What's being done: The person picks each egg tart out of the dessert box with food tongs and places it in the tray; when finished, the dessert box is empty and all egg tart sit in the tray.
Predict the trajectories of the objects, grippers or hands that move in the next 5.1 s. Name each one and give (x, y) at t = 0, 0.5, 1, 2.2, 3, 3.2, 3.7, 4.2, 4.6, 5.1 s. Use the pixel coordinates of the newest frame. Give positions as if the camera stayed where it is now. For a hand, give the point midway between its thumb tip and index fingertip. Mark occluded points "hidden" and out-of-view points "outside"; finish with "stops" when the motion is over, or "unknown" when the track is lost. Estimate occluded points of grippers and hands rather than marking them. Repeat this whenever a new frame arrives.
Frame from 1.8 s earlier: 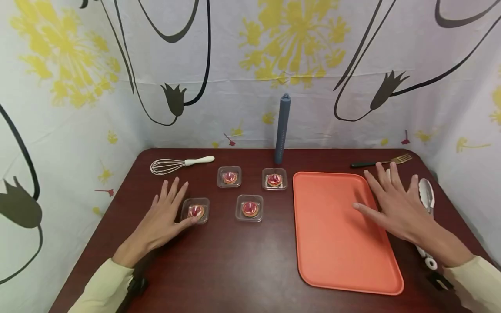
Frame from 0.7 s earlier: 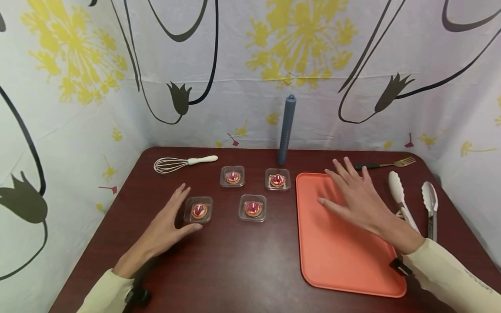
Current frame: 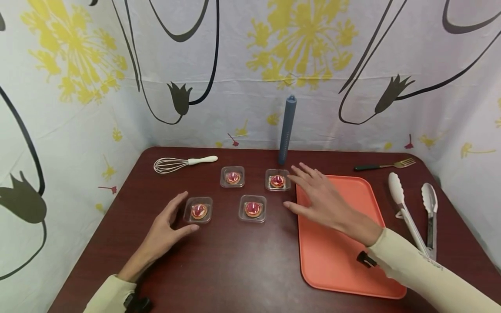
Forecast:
right hand: (291, 190) (268, 197) (252, 206) (214, 213) (206, 212) stops

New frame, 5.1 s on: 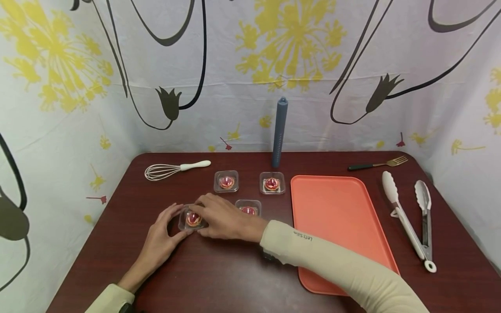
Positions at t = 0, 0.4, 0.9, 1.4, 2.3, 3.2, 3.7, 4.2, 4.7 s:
clear plastic dessert box lid: (193, 217) (193, 215) (191, 215) (192, 213) (199, 238) (203, 245) (196, 254) stops
right hand: (198, 219) (198, 219) (198, 215) (199, 214) (206, 237) (206, 242) (213, 246) (213, 244) (214, 236)

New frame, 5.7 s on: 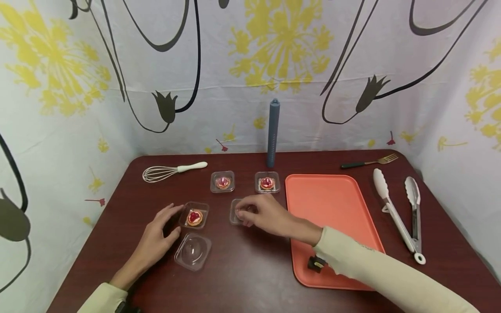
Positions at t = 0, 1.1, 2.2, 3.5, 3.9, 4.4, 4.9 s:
left hand: (187, 217) (226, 216) (243, 213) (247, 213) stops
right hand: (241, 213) (258, 212) (255, 217) (253, 215) (253, 215) stops

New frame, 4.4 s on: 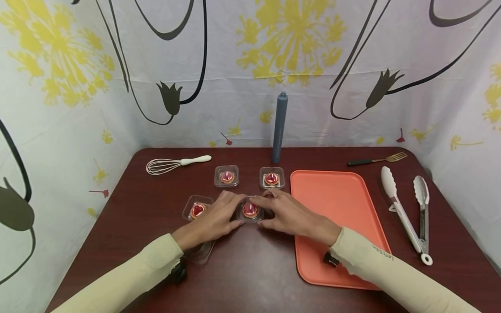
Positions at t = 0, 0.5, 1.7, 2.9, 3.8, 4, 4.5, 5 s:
clear plastic dessert box lid: (250, 208) (250, 207) (249, 195) (250, 230) (253, 243) stops
left hand: (250, 209) (251, 208) (242, 197) (243, 223) (245, 233) (246, 232) (241, 225) (227, 200)
right hand: (257, 211) (259, 207) (262, 197) (267, 216) (264, 234) (264, 234) (267, 226) (268, 202)

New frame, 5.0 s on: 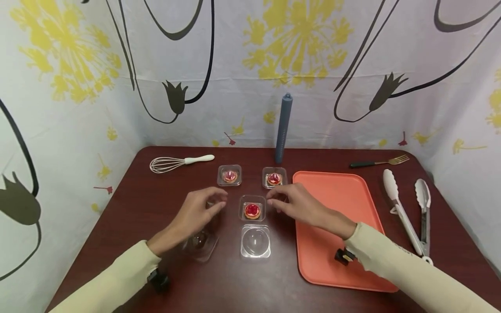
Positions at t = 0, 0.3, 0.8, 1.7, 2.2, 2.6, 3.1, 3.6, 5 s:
clear plastic dessert box lid: (229, 175) (229, 175) (229, 175) (228, 174) (227, 174) (227, 175) (227, 174) (228, 173) (220, 163)
left hand: (230, 200) (221, 184) (222, 175) (229, 175) (228, 175) (228, 174) (228, 174) (228, 173) (218, 160)
right hand: (271, 202) (267, 189) (251, 179) (235, 176) (234, 176) (234, 177) (234, 176) (235, 174) (229, 164)

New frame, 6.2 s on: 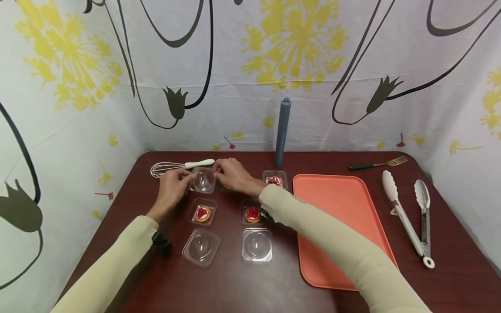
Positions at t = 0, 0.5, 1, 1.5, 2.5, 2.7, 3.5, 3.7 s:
left hand: (199, 176) (197, 179) (196, 179) (207, 172) (263, 182) (267, 181) (271, 181) (272, 181)
right hand: (218, 173) (215, 174) (222, 170) (243, 168) (284, 181) (284, 183) (280, 182) (279, 183)

